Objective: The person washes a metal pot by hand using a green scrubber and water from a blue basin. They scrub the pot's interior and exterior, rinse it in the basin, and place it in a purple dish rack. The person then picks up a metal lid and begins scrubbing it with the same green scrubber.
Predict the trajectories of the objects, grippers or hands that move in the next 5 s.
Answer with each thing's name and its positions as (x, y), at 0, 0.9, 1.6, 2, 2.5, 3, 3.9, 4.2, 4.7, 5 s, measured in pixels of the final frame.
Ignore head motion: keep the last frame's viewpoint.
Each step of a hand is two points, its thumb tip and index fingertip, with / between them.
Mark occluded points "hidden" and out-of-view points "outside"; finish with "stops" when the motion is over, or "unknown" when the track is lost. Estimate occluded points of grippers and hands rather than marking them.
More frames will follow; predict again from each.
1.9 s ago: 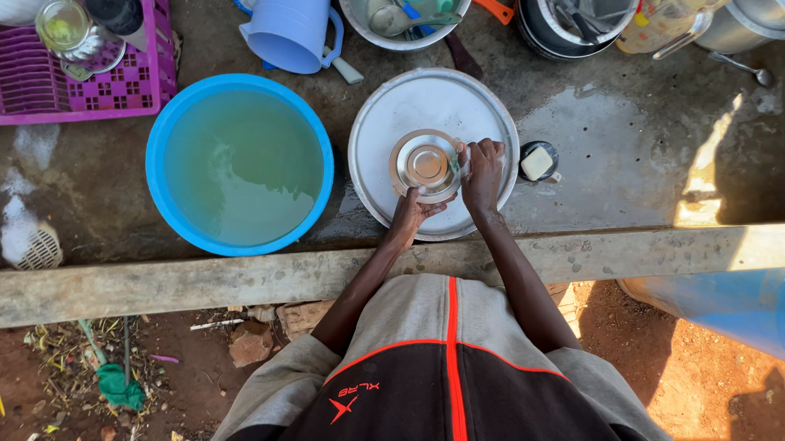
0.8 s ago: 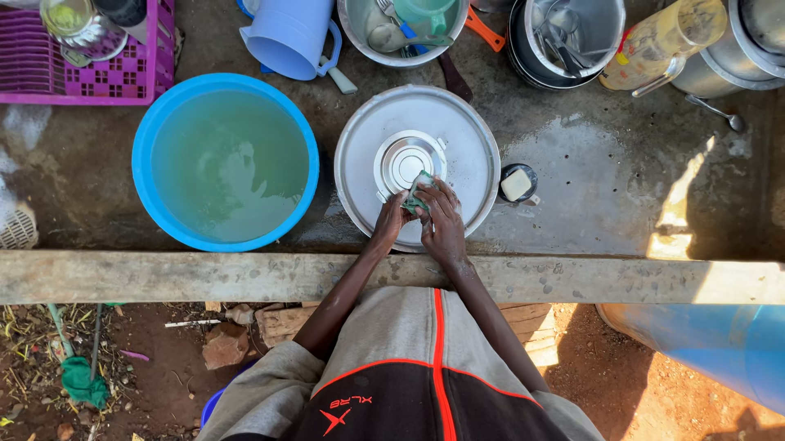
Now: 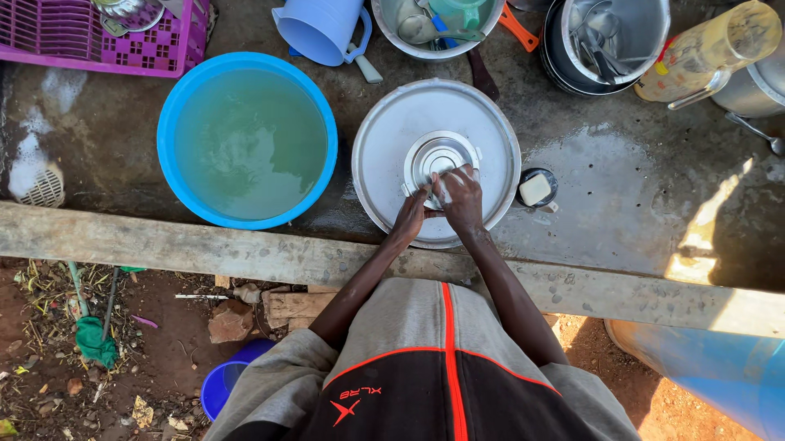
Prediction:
green scrubber: (440, 190) (462, 170) (438, 188) (429, 183) (427, 185) (432, 182) (432, 175) (458, 162) (446, 165) (429, 182)
left hand: (424, 188)/(437, 184) (429, 190)/(446, 195) (433, 194)/(444, 195) (432, 197)/(442, 197) (427, 194)/(438, 190) (429, 197)/(436, 189) (430, 198)/(440, 198) (432, 198)/(439, 205) (434, 201)/(445, 207) (429, 196)/(439, 192)
right hand: (433, 179)/(439, 178) (461, 183)/(461, 163) (437, 193)/(433, 174) (425, 188)/(422, 176) (415, 189)/(419, 177) (420, 178)/(425, 172) (424, 180)/(427, 170) (455, 165)/(460, 150) (441, 169)/(443, 158) (420, 184)/(421, 169)

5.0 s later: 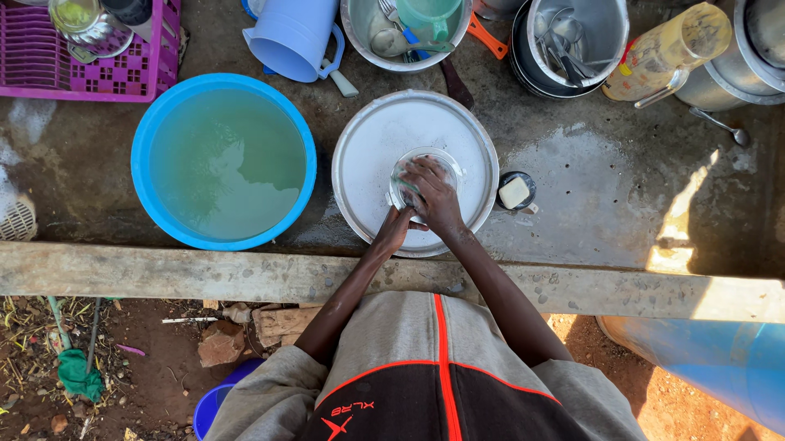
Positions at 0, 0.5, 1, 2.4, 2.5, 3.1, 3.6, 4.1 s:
small shiny steel lid: (426, 183) (422, 174) (420, 166) (415, 180) (415, 180) (410, 180) (418, 187) (410, 180)
green scrubber: (411, 190) (426, 199) (399, 176) (460, 173) (463, 171) (456, 194) (458, 177) (458, 178)
left hand: (413, 203)/(423, 198) (409, 194)/(424, 197) (400, 190)/(412, 183) (399, 200)/(408, 205) (399, 199)/(408, 207) (399, 200)/(409, 207) (404, 207)/(408, 220) (400, 203)/(411, 210)
right hand: (402, 192)/(402, 177) (422, 207)/(424, 190) (395, 183)/(395, 168) (451, 175)/(454, 161) (452, 173)/(454, 162) (449, 194)/(448, 179) (456, 180)/(453, 164) (445, 178)/(455, 168)

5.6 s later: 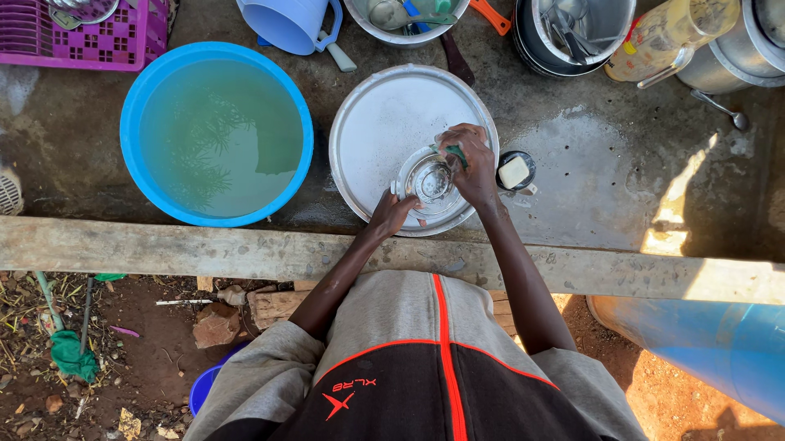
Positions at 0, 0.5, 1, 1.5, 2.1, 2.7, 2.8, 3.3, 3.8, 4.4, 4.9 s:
small shiny steel lid: (430, 180) (434, 185) (430, 184) (433, 183) (432, 180) (430, 175) (429, 176) (434, 174) (426, 168) (409, 150) (411, 152)
green scrubber: (455, 154) (412, 169) (429, 173) (416, 161) (395, 174) (404, 161) (405, 159) (412, 148) (439, 138) (454, 166) (410, 163)
left hand: (419, 201)/(422, 203) (422, 199)/(422, 205) (422, 200)/(423, 202) (420, 200)/(418, 204) (422, 195)/(424, 206) (417, 193)/(410, 190) (419, 192)/(419, 198) (422, 192)/(419, 181) (417, 184)/(418, 181) (405, 175)/(404, 168) (408, 174)/(419, 178)
right hand: (447, 154)/(443, 145) (388, 165)/(404, 168) (425, 137)/(431, 153) (402, 144)/(412, 150) (393, 170)/(394, 166) (408, 154)/(402, 143) (402, 158)/(395, 149) (407, 140)/(408, 138) (443, 111)/(448, 134) (444, 162)/(460, 155) (408, 177)/(414, 159)

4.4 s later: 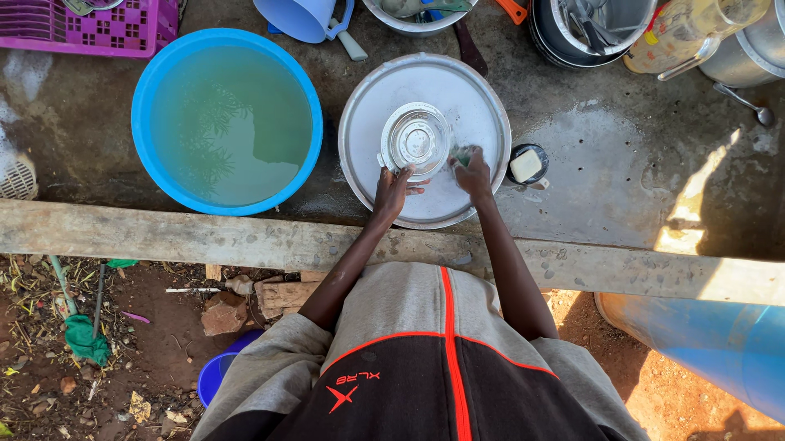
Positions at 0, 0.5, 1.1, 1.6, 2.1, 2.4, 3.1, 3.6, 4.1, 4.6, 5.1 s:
small shiny steel lid: (416, 141) (418, 143) (425, 151) (426, 152) (429, 157) (430, 158) (433, 162) stops
green scrubber: (461, 158) (417, 154) (432, 142) (412, 147) (404, 152) (403, 145) (407, 142) (431, 134) (431, 140) (416, 146) (407, 150)
left hand: (411, 166)/(411, 159) (414, 166)/(425, 170) (415, 172)/(429, 180) (417, 174)/(428, 182) (417, 177)/(424, 177) (422, 180)/(431, 185) (421, 183)/(429, 185) (422, 183)/(431, 193) (426, 186)/(432, 191) (426, 186)/(434, 194) (424, 184)/(431, 186)
right hand: (451, 154)/(468, 147) (415, 168)/(421, 150) (429, 154)/(430, 140) (412, 158)/(416, 138) (404, 159)/(402, 133) (407, 154)/(403, 136) (410, 153)/(409, 134) (431, 146)/(436, 123) (422, 141)/(433, 131) (407, 150)/(419, 143) (400, 151)/(408, 144)

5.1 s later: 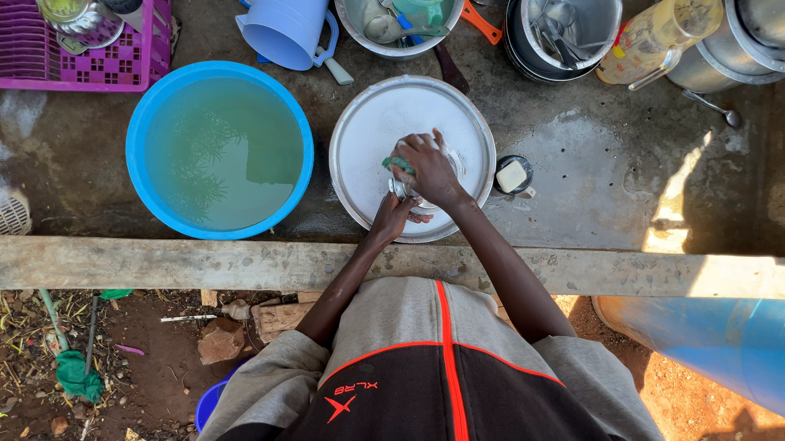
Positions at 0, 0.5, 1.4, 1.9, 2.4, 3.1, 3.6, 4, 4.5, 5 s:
small shiny steel lid: (426, 175) (426, 179) (420, 172) (420, 173) (417, 167) (411, 160) (411, 160) (400, 154) (382, 152) (388, 154)
green scrubber: (397, 165) (419, 143) (433, 138) (449, 145) (396, 157) (396, 162) (405, 181) (442, 174) (436, 177) (508, 168)
left hand: (416, 197)/(423, 199) (419, 198)/(425, 201) (413, 194)/(422, 190) (408, 195)/(419, 190) (405, 189)/(412, 179) (395, 175)/(412, 181) (380, 174)/(414, 179) (392, 178)/(409, 183) (394, 178)/(405, 172) (392, 178)/(414, 183)
right hand: (390, 167)/(398, 160) (408, 139)/(416, 135) (428, 134)/(434, 134) (437, 138)/(441, 140) (396, 164)/(404, 136) (403, 176)/(403, 160) (408, 200)/(407, 184) (439, 180)/(452, 162) (426, 197)/(434, 173) (494, 182)/(508, 159)

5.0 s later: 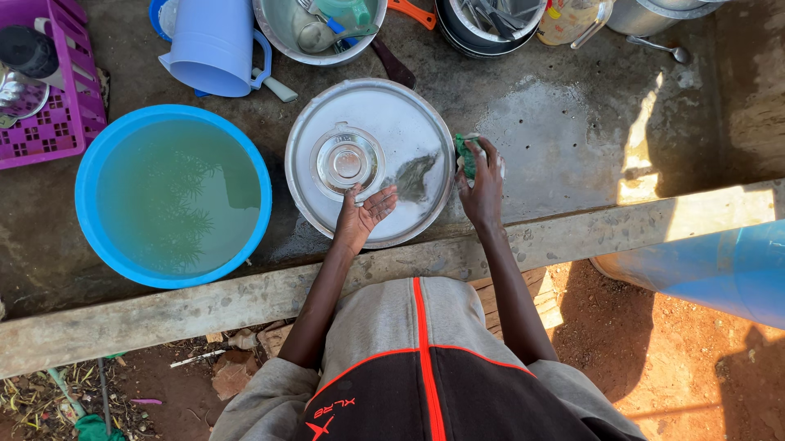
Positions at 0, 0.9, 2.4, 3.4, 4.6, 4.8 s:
small shiny steel lid: (347, 162) (355, 166) (348, 159) (359, 160) (376, 159) (378, 156)
green scrubber: (466, 154) (486, 156) (362, 189) (386, 180) (384, 164) (367, 175)
left hand: (355, 184)/(380, 185) (359, 187)/(382, 190) (346, 187)/(365, 182) (361, 185)/(372, 183) (374, 187)/(386, 183) (371, 187)/(380, 199)
right hand: (456, 170)/(464, 145) (473, 158)/(487, 147) (375, 209)/(368, 197) (391, 186)/(387, 176) (384, 167)/(379, 155) (375, 192)/(361, 174)

